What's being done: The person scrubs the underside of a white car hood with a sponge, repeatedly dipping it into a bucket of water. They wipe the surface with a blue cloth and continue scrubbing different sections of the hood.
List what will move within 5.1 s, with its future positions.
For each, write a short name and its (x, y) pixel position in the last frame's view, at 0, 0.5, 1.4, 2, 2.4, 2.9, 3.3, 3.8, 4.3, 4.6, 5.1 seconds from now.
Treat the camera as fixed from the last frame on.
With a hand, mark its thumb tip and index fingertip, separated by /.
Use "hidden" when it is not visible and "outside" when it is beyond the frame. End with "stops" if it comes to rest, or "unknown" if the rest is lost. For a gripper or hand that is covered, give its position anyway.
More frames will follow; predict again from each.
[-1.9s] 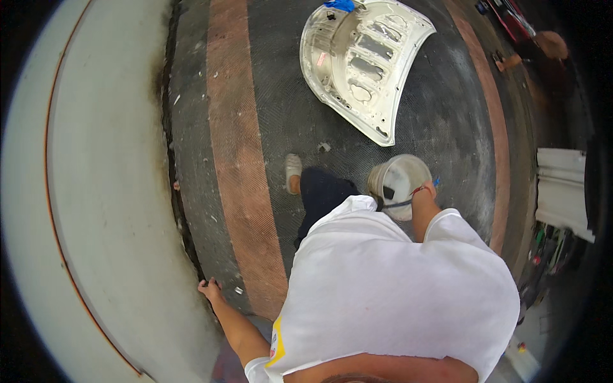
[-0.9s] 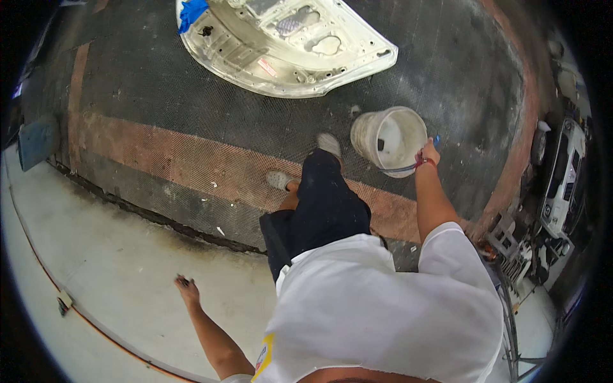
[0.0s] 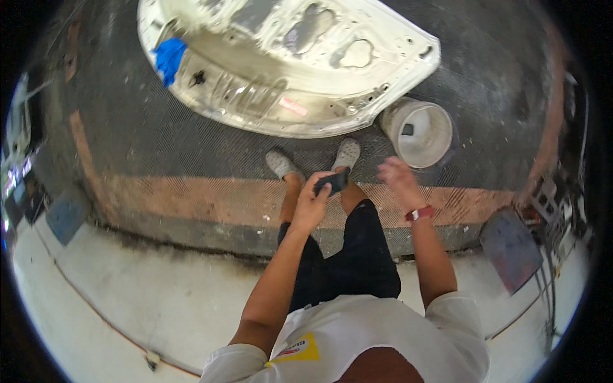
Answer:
dark scrubbing sponge pad: (331, 184) (413, 157) (360, 131) (318, 114) (343, 94) (314, 69) (271, 50) (288, 27) (306, 6) (306, 0) (239, 16)
left hand: (328, 186)/(330, 174) (232, 84)/(221, 59) (346, 120)/(335, 96) (316, 102)/(313, 83) (245, 115)/(230, 112) (236, 75)/(222, 64) (216, 68)/(201, 63) (220, 51)/(206, 48) (219, 63)/(206, 58) stops
right hand: (388, 177)/(388, 162) (415, 157)/(418, 147) (420, 126)/(420, 126) (319, 117)/(306, 102) (335, 98)/(338, 79) (307, 78)/(301, 63) (269, 62)/(263, 49) (301, 2)/outside (303, 15)/(298, 3) (302, 10)/(297, 0) (238, 21)/(240, 13)

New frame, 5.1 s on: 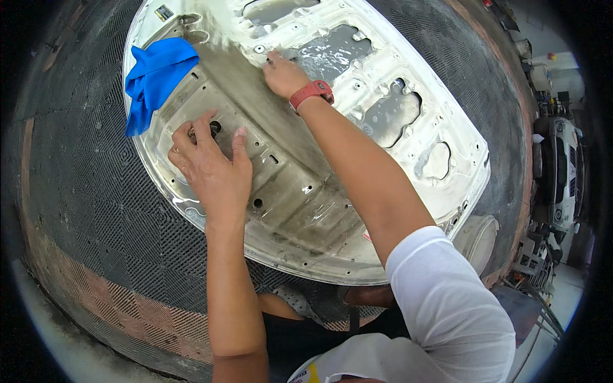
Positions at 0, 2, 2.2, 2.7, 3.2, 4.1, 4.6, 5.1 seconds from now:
white plastic bucket: (477, 241) (477, 241) (477, 241) (477, 241) (477, 241) (472, 252) (462, 271) (472, 260)
dark scrubbing sponge pad: (271, 62) (219, 43) (235, 61) (276, 112) (341, 174) (429, 253) (450, 275) (458, 267)
left hand: (237, 135)/(211, 112) (243, 125)/(221, 111) (228, 132)/(205, 121) (225, 126)/(208, 111) (208, 110)/(191, 105) (217, 102)/(196, 91) (217, 107)/(191, 86) (389, 203)/(374, 179)
right hand: (269, 67)/(270, 59) (216, 80)/(218, 53) (275, 174)/(263, 135) (258, 129)/(257, 106) (338, 196)/(332, 178) (449, 274)/(459, 269) (460, 265)/(449, 263) (418, 240)/(415, 241)

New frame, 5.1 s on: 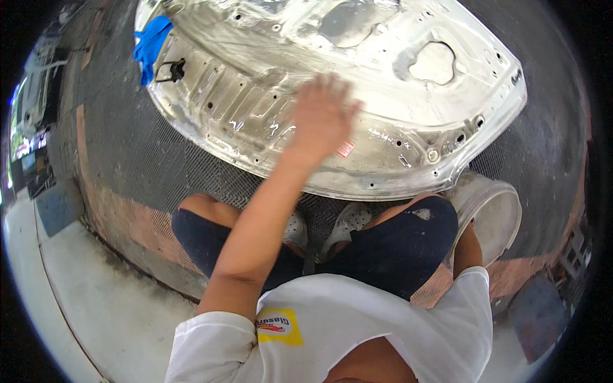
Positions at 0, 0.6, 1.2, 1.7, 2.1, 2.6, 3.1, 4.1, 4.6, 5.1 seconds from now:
dark scrubbing sponge pad: (488, 225) (502, 217) (301, 53) (303, 40) (281, 30) (270, 34) (316, 7) (289, 31) (311, 20) (303, 29)
left hand: (359, 104)/(345, 80) (378, 101)/(374, 77) (240, 64)/(228, 48) (180, 48)/(182, 50) (179, 50)/(183, 52) stops
right hand: (454, 185)/(452, 187) (504, 208)/(497, 203) (313, 64)/(287, 45) (280, 53)/(293, 38) (262, 49)/(268, 30) (262, 49)/(255, 33) (304, 22)/(306, 5) (284, 42)/(281, 29) (305, 39)/(300, 18) (303, 50)/(293, 30)

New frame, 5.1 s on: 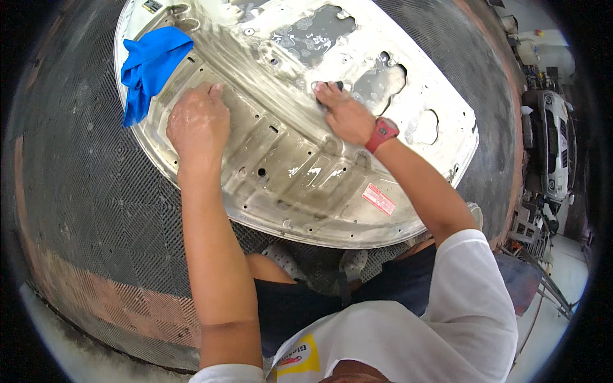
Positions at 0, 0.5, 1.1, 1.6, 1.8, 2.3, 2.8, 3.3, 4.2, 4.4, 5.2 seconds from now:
dark scrubbing sponge pad: (331, 89) (319, 102) (288, 78) (281, 67) (320, 98) (308, 83) (278, 75) (320, 75) (274, 114) (317, 128) (262, 98)
right hand: (329, 111)/(318, 87) (316, 122)/(310, 96) (280, 93)/(275, 77) (274, 83)/(266, 66) (316, 119)/(305, 99) (304, 104)/(292, 84) (276, 94)/(266, 75) (307, 94)/(304, 73) (271, 124)/(255, 104) (320, 148)/(301, 126) (254, 120)/(246, 91)

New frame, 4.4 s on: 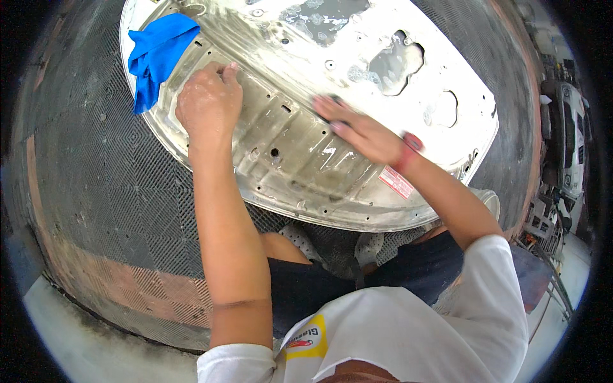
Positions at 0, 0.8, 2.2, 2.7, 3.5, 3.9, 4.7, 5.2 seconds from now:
dark scrubbing sponge pad: (331, 106) (274, 77) (332, 79) (357, 96) (374, 108) (387, 136) (430, 166) (429, 168)
left hand: (232, 67)/(219, 73) (224, 64)/(215, 71) (227, 62)/(216, 66) (224, 68)/(209, 70) (223, 65)/(205, 69) (222, 64)/(204, 67) (218, 62)/(199, 66) (206, 65)/(188, 69)
right hand: (334, 127)/(314, 105) (266, 99)/(256, 70) (319, 92)/(314, 74) (340, 108)/(341, 88) (363, 124)/(357, 103) (387, 163)/(373, 142) (425, 177)/(425, 164) (418, 186)/(422, 166)

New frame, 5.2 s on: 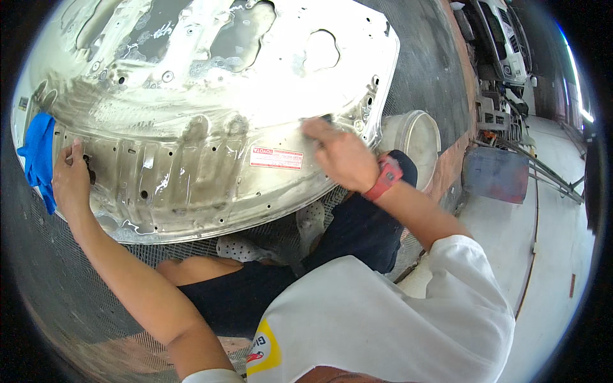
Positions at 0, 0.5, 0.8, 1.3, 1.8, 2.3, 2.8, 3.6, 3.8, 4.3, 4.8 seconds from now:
dark scrubbing sponge pad: (322, 123) (382, 91) (268, 117) (222, 110) (250, 104) (222, 122) (125, 127) (217, 107) (186, 100) (440, 133) hidden
left hand: (75, 140)/(69, 148) (83, 132)/(75, 138) (82, 135)/(76, 142) (84, 137)/(82, 143) (89, 131)/(86, 139) (88, 136)/(85, 143) (82, 143)/(82, 148) (162, 100)/(153, 96) (181, 98)/(177, 92) (170, 123)/(158, 101) (261, 134)/(238, 106)
right hand: (317, 147)/(313, 125) (372, 97)/(372, 84) (270, 144)/(256, 128) (226, 130)/(217, 113) (247, 121)/(234, 104) (231, 140)/(214, 121) (126, 150)/(116, 123) (212, 91)/(208, 93) (198, 91)/(219, 66) (440, 128)/(437, 116) (369, 136)/(368, 135)

